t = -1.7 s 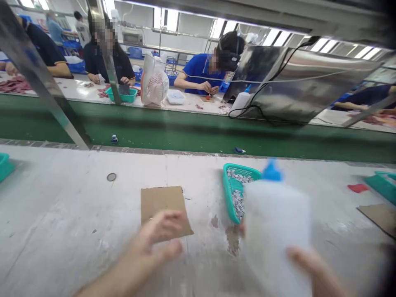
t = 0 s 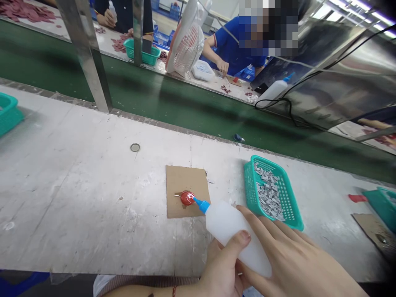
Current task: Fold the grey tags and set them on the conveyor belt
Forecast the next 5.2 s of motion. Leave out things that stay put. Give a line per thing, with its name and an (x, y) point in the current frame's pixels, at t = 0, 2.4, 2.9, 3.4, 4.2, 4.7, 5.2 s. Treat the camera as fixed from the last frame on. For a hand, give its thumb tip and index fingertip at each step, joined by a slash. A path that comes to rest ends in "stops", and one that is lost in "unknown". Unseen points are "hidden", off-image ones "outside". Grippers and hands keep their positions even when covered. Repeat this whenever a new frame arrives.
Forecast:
white glue bottle with blue nozzle: (235, 235) (27, 115) (30, 116) stops
small blue and grey plastic part: (239, 139) (239, 139) (239, 139) (212, 120) (174, 173) (174, 178) (174, 182)
small grey tag: hidden hidden (276, 187) (268, 200) (208, 198) (194, 196) (192, 197)
left hand: (243, 230)/(238, 221) (66, 132)/(33, 125) (155, 137)/(154, 126) (197, 122)/(198, 122) (175, 170)/(173, 172) (179, 183)/(180, 180) (179, 187)/(178, 182)
right hand: (242, 247)/(238, 210) (271, 187)/(263, 188) (278, 188)/(277, 188) (271, 202)/(262, 200) (211, 199)/(206, 196) (196, 196)/(191, 198) (195, 195)/(191, 197)

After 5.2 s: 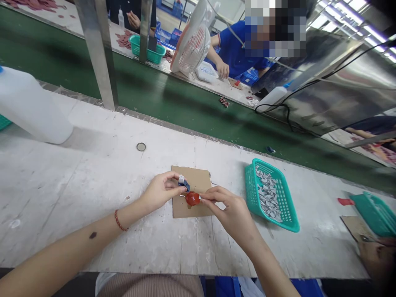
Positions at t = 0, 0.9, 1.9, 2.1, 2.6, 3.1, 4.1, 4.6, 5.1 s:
small blue and grey plastic part: (184, 183) (186, 184) (187, 185) (177, 181) (143, 161) (142, 113) (123, 105) stops
small blue and grey plastic part: (270, 150) (270, 150) (270, 150) (270, 150) (270, 150) (270, 150) (202, 133) (178, 143) (149, 173)
small grey tag: (200, 198) (195, 184) (188, 184) hidden hidden hidden hidden hidden hidden
left hand: (188, 188)/(186, 183) (189, 189)/(186, 185) (191, 190)/(189, 186) (188, 186)/(185, 183) (177, 159)/(171, 155) (174, 117)/(169, 111) (230, 136)/(231, 135) (217, 147)/(219, 142) (185, 177)/(181, 171)
right hand: (203, 197)/(199, 198) (196, 185)/(194, 183) (192, 173)/(188, 178) (186, 172)/(183, 175) (270, 178)/(258, 176) (271, 190)/(262, 187) (272, 195)/(263, 192) (274, 192)/(266, 193) (267, 189)/(260, 189)

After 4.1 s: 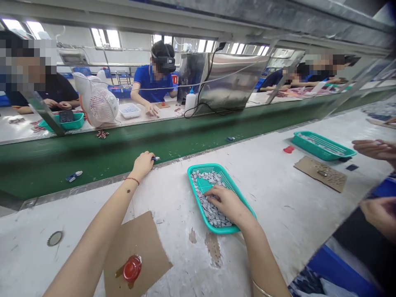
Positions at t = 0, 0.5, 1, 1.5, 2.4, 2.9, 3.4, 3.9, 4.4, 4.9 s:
small blue and grey plastic part: (155, 158) (124, 188) (88, 254) (92, 265) (113, 265) (127, 266) (136, 263) (140, 261) (143, 259) (148, 267)
small grey tag: hidden hidden hidden hidden (145, 255) (139, 257) (117, 270) (87, 293) outside outside
left hand: (154, 160)/(157, 158) (124, 191)/(126, 183) (82, 260)/(90, 245) (65, 280)/(79, 269) (70, 294)/(85, 281) outside/(92, 286) outside/(96, 286) outside/(87, 293) outside/(87, 296) outside
right hand: (210, 196)/(204, 197) (208, 194)/(206, 197) (202, 194)/(201, 195) (201, 197)/(202, 198) (142, 257)/(146, 252) (142, 258)/(142, 257) (122, 271)/(118, 273) (90, 293)/(88, 294) outside outside

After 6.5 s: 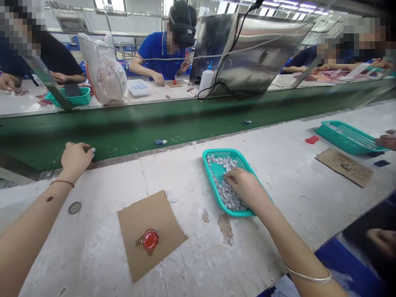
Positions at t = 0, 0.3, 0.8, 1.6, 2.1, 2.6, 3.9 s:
small blue and grey plastic part: (88, 153) (76, 154) stops
small blue and grey plastic part: (161, 142) (161, 142) (134, 158) (101, 243) (103, 250) (98, 251) (85, 271)
small grey tag: hidden hidden (189, 212) (137, 242) (115, 243) (108, 248) hidden
right hand: (228, 177)/(223, 179) (226, 178)/(223, 180) (194, 213)/(188, 211) (139, 240)/(134, 247) (112, 247)/(118, 241) (109, 249)/(106, 250) (83, 258)/(89, 254)

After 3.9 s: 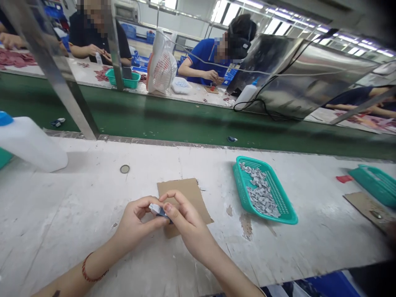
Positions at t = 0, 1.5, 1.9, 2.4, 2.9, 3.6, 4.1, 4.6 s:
small blue and grey plastic part: (160, 212) (155, 127) stops
small blue and grey plastic part: (233, 139) (233, 139) (227, 134) (209, 153) (173, 196) (161, 201) (164, 203) (159, 203)
small grey tag: hidden (241, 217) (237, 222) (235, 221) (196, 212) (188, 208) (185, 205) (170, 204)
left hand: (167, 216)/(166, 210) (197, 135)/(198, 133) (212, 139)/(214, 138) (187, 157)/(189, 153) (173, 200)/(172, 194) (170, 204)/(169, 199) (171, 207)/(171, 202) (171, 206)/(170, 202)
right hand: (166, 201)/(160, 203) (248, 218)/(242, 218) (243, 231)/(237, 227) (240, 229)/(234, 223) (203, 214)/(197, 212) (193, 210)/(187, 208) (190, 206)/(186, 205) (175, 203)/(169, 202)

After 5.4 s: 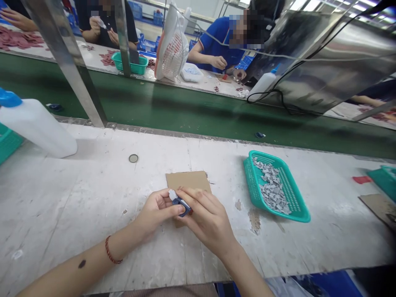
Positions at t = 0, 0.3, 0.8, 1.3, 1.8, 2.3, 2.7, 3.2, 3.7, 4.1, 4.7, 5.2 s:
small blue and grey plastic part: (181, 204) (180, 203) (177, 217) (150, 165) (138, 121) (108, 116) (108, 116) (108, 116) (108, 116) (108, 116) (108, 116) hidden
small blue and grey plastic part: (261, 134) (261, 134) (261, 134) (261, 134) (261, 134) (261, 134) (337, 123) (231, 146) (180, 191) (176, 198) (176, 204) (175, 205)
small grey tag: hidden hidden hidden hidden hidden (278, 199) (248, 218) (245, 220) (225, 211) (197, 202) (185, 205) (182, 206)
left hand: (186, 205)/(186, 199) (185, 205)/(188, 205) (185, 210)/(188, 215) (171, 165)/(163, 160) (154, 119)/(152, 121) (213, 127)/(212, 125) (232, 133)/(234, 132) (198, 148)/(200, 145) (180, 195)/(179, 191) (177, 201)/(178, 197) (179, 208)/(180, 203) (180, 210)/(179, 205)
right hand: (178, 211)/(173, 192) (177, 214)/(174, 192) (175, 222)/(172, 200) (277, 185)/(267, 179) (273, 181)/(267, 180) (288, 202)/(274, 199) (253, 225)/(248, 222) (249, 226)/(246, 219) (230, 214)/(225, 211) (202, 204)/(194, 207) (189, 204)/(184, 204) (185, 207)/(179, 207)

